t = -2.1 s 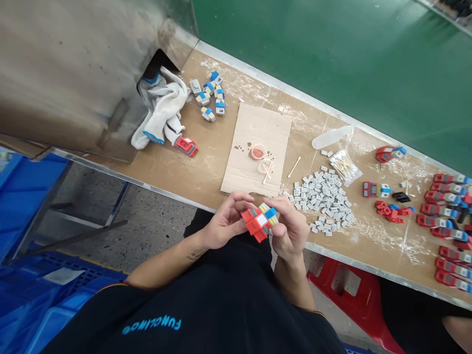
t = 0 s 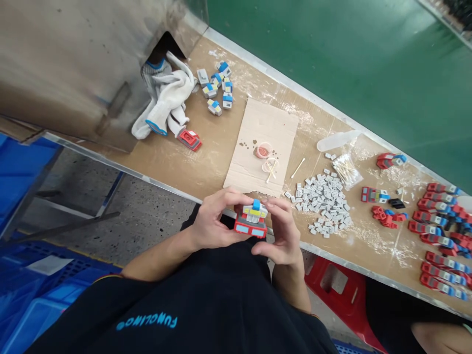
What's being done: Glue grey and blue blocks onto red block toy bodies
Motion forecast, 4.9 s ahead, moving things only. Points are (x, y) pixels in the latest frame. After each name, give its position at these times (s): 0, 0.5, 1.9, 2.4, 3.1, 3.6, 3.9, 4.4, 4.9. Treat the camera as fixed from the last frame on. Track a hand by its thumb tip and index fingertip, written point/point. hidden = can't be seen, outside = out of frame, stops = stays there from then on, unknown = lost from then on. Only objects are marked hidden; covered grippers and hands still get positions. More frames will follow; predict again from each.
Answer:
red toy with blue and grey blocks: (251, 219) (266, 224) (342, 241) (399, 110) outside stops
red block toy body: (190, 140) (190, 140) (190, 140) (190, 140) (194, 133) (231, 183) (223, 191) (218, 167) (253, 106)
left hand: (260, 236)/(257, 204) (260, 251)/(265, 206) (262, 222)/(284, 219) (203, 156)/(204, 140) (198, 141)/(200, 130) (242, 186)/(243, 163) (237, 188)/(232, 183) (234, 168)/(223, 170) (259, 106)/(260, 98)
right hand: (249, 253)/(263, 206) (268, 247)/(273, 207) (268, 251)/(276, 205) (378, 114)/(390, 111) (373, 172)/(374, 165) (276, 186)/(280, 170) (278, 182)/(278, 178) (281, 172)/(277, 170) (279, 155)/(272, 160)

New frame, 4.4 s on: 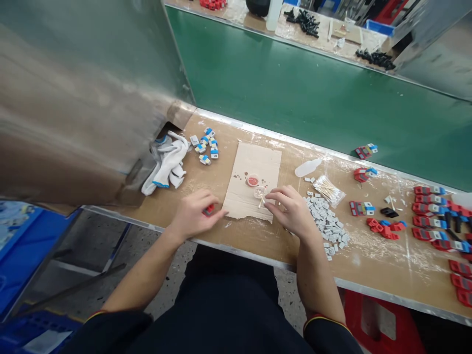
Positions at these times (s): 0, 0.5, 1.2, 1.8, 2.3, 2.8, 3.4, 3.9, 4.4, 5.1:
red block toy body: (210, 208) (228, 160) (223, 165) (225, 162) (235, 173) (237, 183) (241, 176) (251, 188) stops
thin wooden glue stick: hidden hidden (262, 194) (261, 195) (263, 195) (265, 196) (267, 196) (280, 199) (266, 200) (267, 200)
left hand: (224, 207)/(216, 209) (232, 160)/(234, 153) (217, 149)/(233, 162) (227, 156)/(228, 154) (239, 181)/(230, 165) (243, 194)/(243, 178) (244, 189)/(247, 171) (252, 202)/(252, 183) (253, 202)/(257, 187) (251, 199)/(259, 184)
right hand: (264, 203)/(262, 201) (260, 189)/(257, 193) (262, 189)/(259, 190) (260, 188)/(256, 192) (264, 192)/(259, 195) (266, 190)/(262, 195) (266, 191)/(263, 195) (291, 193)/(294, 199) (273, 194)/(275, 198) (274, 194)/(275, 198)

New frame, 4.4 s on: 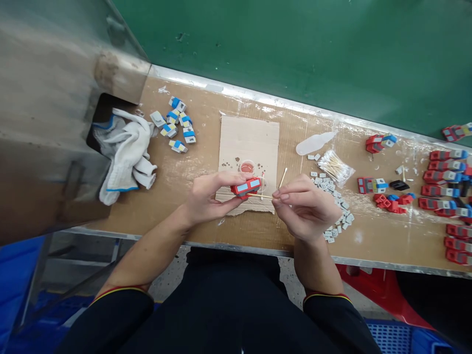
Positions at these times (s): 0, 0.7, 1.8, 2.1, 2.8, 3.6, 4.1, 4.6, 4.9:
red block toy body: (247, 187) (245, 187) (230, 168) (226, 163) (237, 186) (238, 182) (238, 183) (237, 186) (237, 191)
thin wooden glue stick: (263, 196) (265, 195) (269, 188) (270, 187) hidden hidden hidden hidden hidden
small grey block: hidden hidden hidden hidden hidden (247, 195) (246, 197) (254, 207) (243, 215)
left hand: (247, 200)/(250, 184) (244, 196)/(252, 182) (234, 179)/(229, 158) (233, 175)/(223, 153) (245, 204)/(240, 177) (243, 198)/(237, 184) (245, 202)/(236, 185) (245, 208)/(241, 182) (244, 218)/(241, 187)
right hand: (273, 195)/(275, 204) (274, 194)/(276, 203) (279, 190)/(275, 184) (307, 193)/(302, 190) (277, 198)/(261, 203) (251, 197)/(253, 195) (248, 199)/(250, 198) (258, 204)/(248, 206) (250, 215)/(240, 223)

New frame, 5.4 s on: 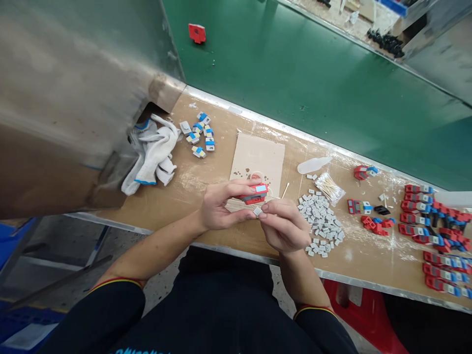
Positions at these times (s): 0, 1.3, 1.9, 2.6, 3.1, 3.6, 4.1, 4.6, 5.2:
red block toy body: (255, 194) (257, 195) (257, 197) (256, 199) (256, 206) (255, 203) (253, 220) (248, 229) (249, 229)
small grey block: (257, 210) (258, 203) (259, 204) (256, 208) (256, 215) (252, 209) (257, 215) (252, 223) (252, 225)
left hand: (256, 221)/(258, 190) (261, 213)/(266, 191) (261, 214)/(266, 194) (259, 214)/(266, 199) (257, 225)/(261, 209) (257, 217)/(258, 201) (256, 241)/(254, 217) (259, 253)/(246, 227) (260, 250)/(245, 230)
right hand: (262, 215)/(256, 215) (258, 210)/(264, 205) (260, 215)/(265, 210) (259, 212)/(258, 217) (259, 219)/(273, 212) (252, 216)/(252, 214) (248, 230)/(256, 217) (243, 246)/(256, 229) (243, 245)/(250, 229)

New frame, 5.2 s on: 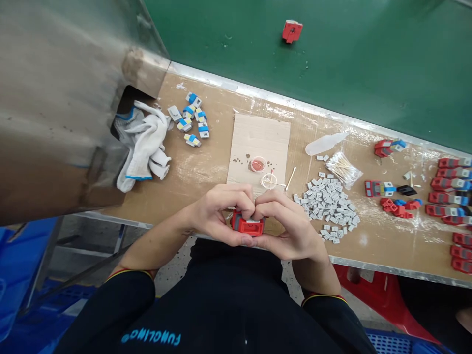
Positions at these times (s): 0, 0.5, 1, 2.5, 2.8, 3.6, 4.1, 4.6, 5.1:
red block toy body: (248, 224) (249, 217) (247, 219) (255, 217) (260, 209) (260, 213) (258, 210) (263, 224) (264, 222)
left hand: (260, 247)/(244, 226) (256, 233)/(248, 217) (255, 234)/(249, 219) (251, 218)/(250, 218) (254, 210)/(258, 211) (252, 208)/(252, 216) (254, 208)/(253, 215) (253, 229)/(253, 224) (255, 227)/(253, 222)
right hand: (242, 241)/(249, 224) (243, 237)/(267, 209) (242, 228)/(258, 219) (252, 230)/(258, 228) (258, 220)/(262, 229) (256, 219)/(255, 219) (254, 217)/(252, 218) (252, 232)/(253, 218) (251, 230)/(256, 209)

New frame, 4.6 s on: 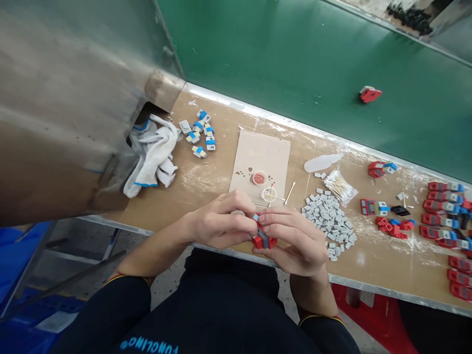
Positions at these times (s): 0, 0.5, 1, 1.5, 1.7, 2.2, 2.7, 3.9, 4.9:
red block toy body: (263, 236) (265, 234) (262, 228) (262, 227) (261, 225) (258, 221) (258, 218) (243, 171) (252, 201)
thin wooden glue stick: (278, 199) (278, 199) (278, 199) (278, 199) (278, 199) (278, 199) (278, 199) (274, 196) (297, 203)
small grey block: hidden hidden hidden (253, 226) (253, 224) (252, 225) (252, 221) (241, 177) hidden
left hand: (254, 241)/(254, 236) (257, 239)/(255, 234) (254, 233)/(250, 232) (254, 234)/(248, 226) (254, 230)/(252, 223) (256, 230)/(251, 222) (247, 223)/(251, 224) (249, 184)/(244, 164) (263, 216)/(259, 196)
right hand: (252, 244)/(255, 230) (252, 242)/(258, 221) (249, 249)/(257, 214) (249, 244)/(260, 216) (252, 238)/(262, 218) unknown

